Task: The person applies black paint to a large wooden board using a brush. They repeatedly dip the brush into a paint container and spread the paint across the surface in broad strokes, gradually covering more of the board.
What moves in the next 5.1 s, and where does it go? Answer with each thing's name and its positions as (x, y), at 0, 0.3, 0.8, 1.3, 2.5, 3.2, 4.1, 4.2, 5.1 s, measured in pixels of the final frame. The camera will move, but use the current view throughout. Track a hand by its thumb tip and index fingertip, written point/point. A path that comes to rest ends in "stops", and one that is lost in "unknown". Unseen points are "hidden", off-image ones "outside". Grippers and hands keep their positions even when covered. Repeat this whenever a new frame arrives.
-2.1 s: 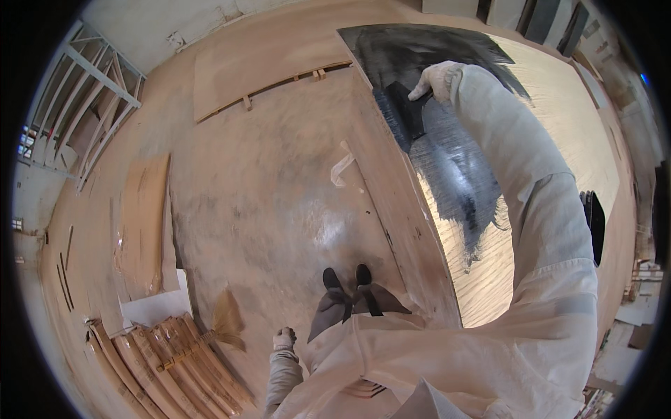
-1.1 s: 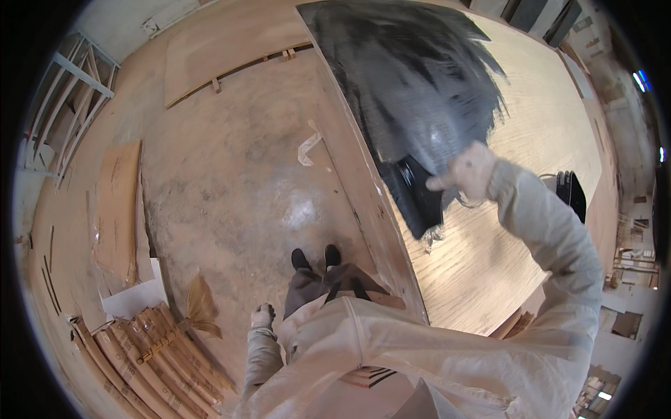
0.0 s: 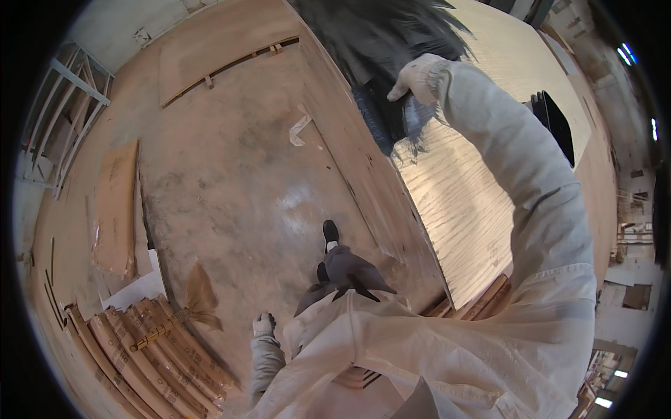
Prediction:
wide black paint spreader brush: (382, 113) (435, 175) (438, 210) (477, 169) (436, 166) (404, 97) (426, 212) (416, 182) (450, 178)
left hand: (265, 307)/(269, 311) (282, 323)/(284, 326) (270, 304)/(274, 308) (288, 278)/(289, 281) (449, 284)/(447, 273) (450, 284)/(446, 271) (429, 323)/(417, 325) (429, 329)/(419, 330) (417, 330)/(414, 330)
right hand: (415, 102)/(402, 98) (459, 168)/(452, 157) (489, 202)/(456, 201) (488, 209)/(495, 190) (454, 196)/(457, 185) (426, 124)/(426, 106) (452, 213)/(448, 200) (442, 190)/(438, 177) (472, 193)/(471, 174)

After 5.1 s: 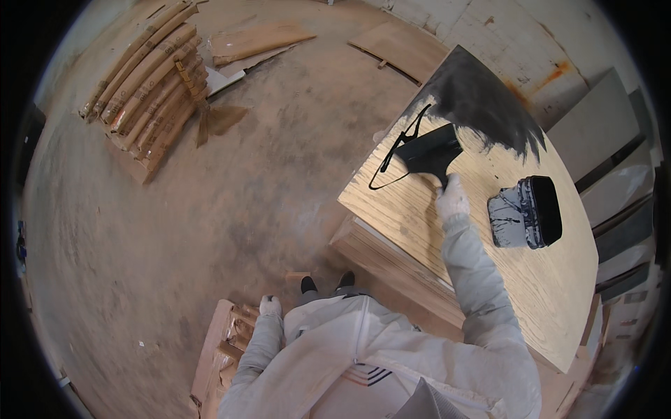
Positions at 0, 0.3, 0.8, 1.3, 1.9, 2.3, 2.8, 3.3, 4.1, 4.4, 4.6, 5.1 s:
wide black paint spreader brush: (432, 154) (434, 136) (388, 170) (398, 180) (387, 168) (405, 151) (396, 156) (413, 175) (427, 121) (431, 112) (427, 119) (415, 135)
left hand: (273, 296)/(271, 295) (271, 304)/(270, 302) (277, 301)/(275, 301) (275, 300)/(273, 300) (275, 301)/(273, 300) (277, 303)/(275, 302) (294, 297)/(292, 297) (286, 300)/(285, 300) (290, 304)/(290, 304) (298, 311)/(297, 311) (293, 306)/(293, 305) (298, 299)/(299, 298)
right hand: (438, 186)/(448, 177) (440, 168)/(449, 159) (401, 206)/(411, 193) (404, 213)/(414, 200) (397, 203)/(406, 191) (411, 187)/(421, 178) (405, 193)/(413, 183) (442, 199)/(441, 183) (456, 133)/(448, 122) (459, 120)/(454, 111) (459, 126)/(450, 117) (442, 142)/(434, 132)

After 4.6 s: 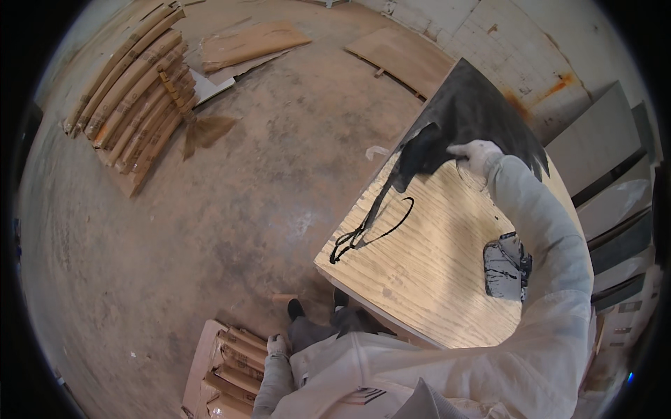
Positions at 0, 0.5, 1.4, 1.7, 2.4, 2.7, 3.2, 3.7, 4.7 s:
wide black paint spreader brush: (426, 153) (410, 177) (388, 202) (373, 225) (375, 213) (364, 230) (372, 231) (358, 243) (375, 265)
left hand: (278, 334)/(279, 332) (283, 328)/(284, 326) (273, 328)/(273, 326) (276, 332)/(275, 330) (278, 332)/(277, 330) (279, 332)/(278, 330) (277, 335)/(275, 333) (303, 347)/(301, 345) (308, 355)/(305, 354)
right hand: (462, 164)/(453, 151) (441, 188)/(432, 173) (428, 209)/(417, 189) (410, 238)/(403, 219) (408, 228)/(401, 210) (397, 249)/(392, 230) (412, 249)/(406, 227) (400, 244)/(384, 230) (404, 230)/(385, 241)

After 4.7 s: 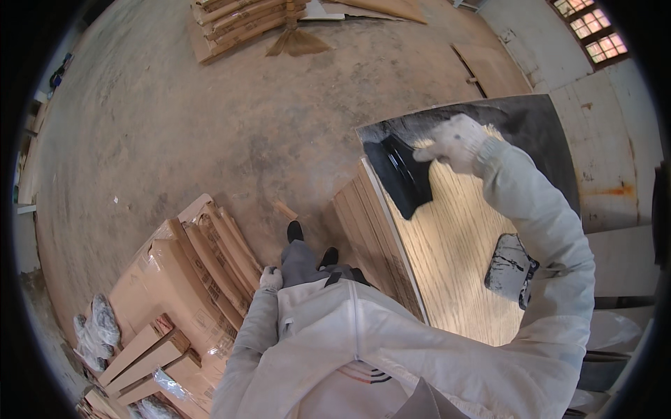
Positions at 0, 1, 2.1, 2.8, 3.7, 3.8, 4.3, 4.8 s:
wide black paint spreader brush: (403, 173) (403, 177) (405, 187) (425, 154) (448, 148) (452, 139) (455, 144) (486, 118)
left hand: (277, 268)/(274, 266) (276, 267)/(273, 264) (270, 251)/(269, 249) (274, 212)/(274, 211) (281, 212)/(282, 213) (278, 214)/(278, 214) (270, 212)/(269, 213) (261, 234)/(260, 237)
right hand: (444, 152)/(423, 155) (451, 167)/(425, 165) (451, 178)/(427, 174) (456, 186)/(452, 166) (477, 169)/(468, 157) (476, 163)/(466, 150) (482, 167)/(475, 153) (508, 137)/(503, 124)

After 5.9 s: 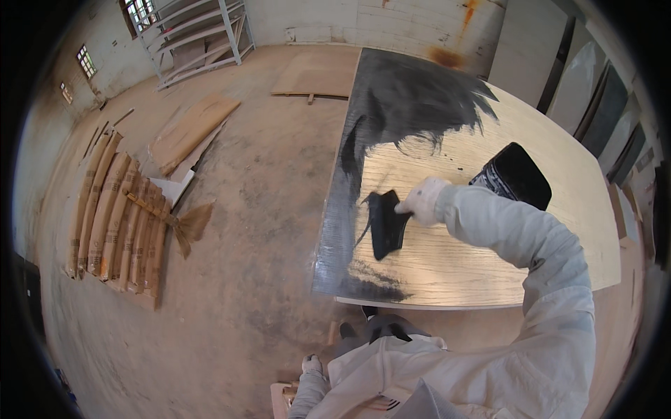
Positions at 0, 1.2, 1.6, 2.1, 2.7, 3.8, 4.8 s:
wide black paint spreader brush: (388, 221) (379, 165) (371, 168) (383, 204) (376, 211) (372, 249) (396, 251)
left hand: (315, 353)/(316, 353) (322, 364)/(321, 363) (321, 364)/(322, 363) (325, 364)/(324, 363) (328, 373)/(328, 371) (327, 366)/(327, 365) (326, 360)/(327, 359)
right hand: (421, 212)/(401, 209) (412, 155)/(396, 154) (403, 159)/(387, 154) (411, 186)/(393, 183) (406, 199)/(390, 193) (409, 238)/(398, 233) (436, 244)/(417, 240)

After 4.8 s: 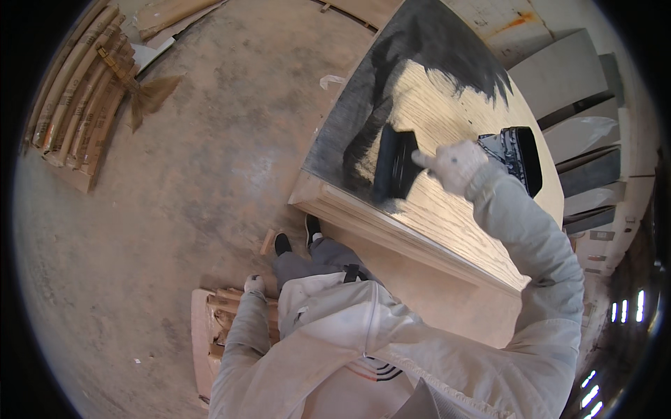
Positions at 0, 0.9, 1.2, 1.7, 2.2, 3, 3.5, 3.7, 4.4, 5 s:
wide black paint spreader brush: (398, 162) (386, 167) (401, 187) (523, 193) (525, 235) (546, 247) (564, 251) (568, 245) (563, 247) (560, 248)
square bucket of black paint: (511, 163) (511, 163) (511, 163) (511, 163) (510, 162) (535, 194) (547, 226) (548, 234) (551, 242) (551, 244)
left hand: (260, 271)/(260, 271) (271, 280)/(270, 278) (279, 278)/(278, 274) (408, 215)/(404, 200) (495, 152)/(476, 151) (519, 187)/(513, 181) (541, 218)/(537, 215) (545, 225)/(541, 223) (552, 241)/(546, 238) (554, 255)/(546, 246)
right hand: (444, 170)/(424, 160) (426, 147)/(405, 155) (427, 172)/(418, 174) (521, 229)/(530, 209) (512, 263)/(527, 252) (537, 267)/(535, 258) (555, 272)/(559, 265) (563, 266)/(566, 259) (553, 251)/(552, 248) (565, 258)/(564, 253)

